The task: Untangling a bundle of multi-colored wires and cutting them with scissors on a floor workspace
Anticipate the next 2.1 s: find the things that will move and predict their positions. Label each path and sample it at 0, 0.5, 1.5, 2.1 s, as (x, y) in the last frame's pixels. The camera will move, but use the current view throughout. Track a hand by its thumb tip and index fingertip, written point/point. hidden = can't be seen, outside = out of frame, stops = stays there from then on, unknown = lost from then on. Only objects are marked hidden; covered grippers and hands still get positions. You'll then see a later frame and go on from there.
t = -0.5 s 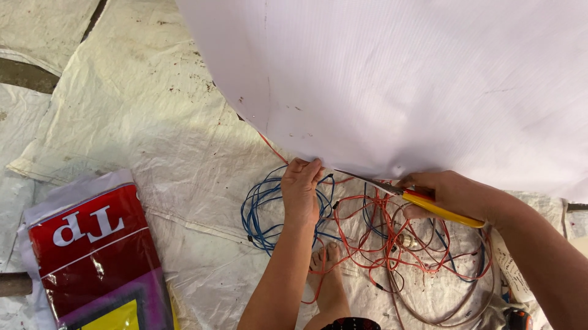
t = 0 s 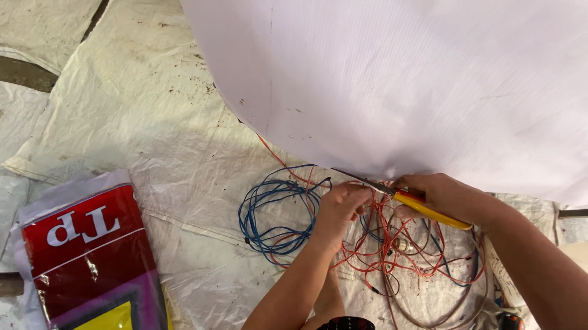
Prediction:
left hand: (363, 194)/(365, 193) (367, 194)/(366, 198) (375, 198)/(377, 196) (377, 199)/(380, 193)

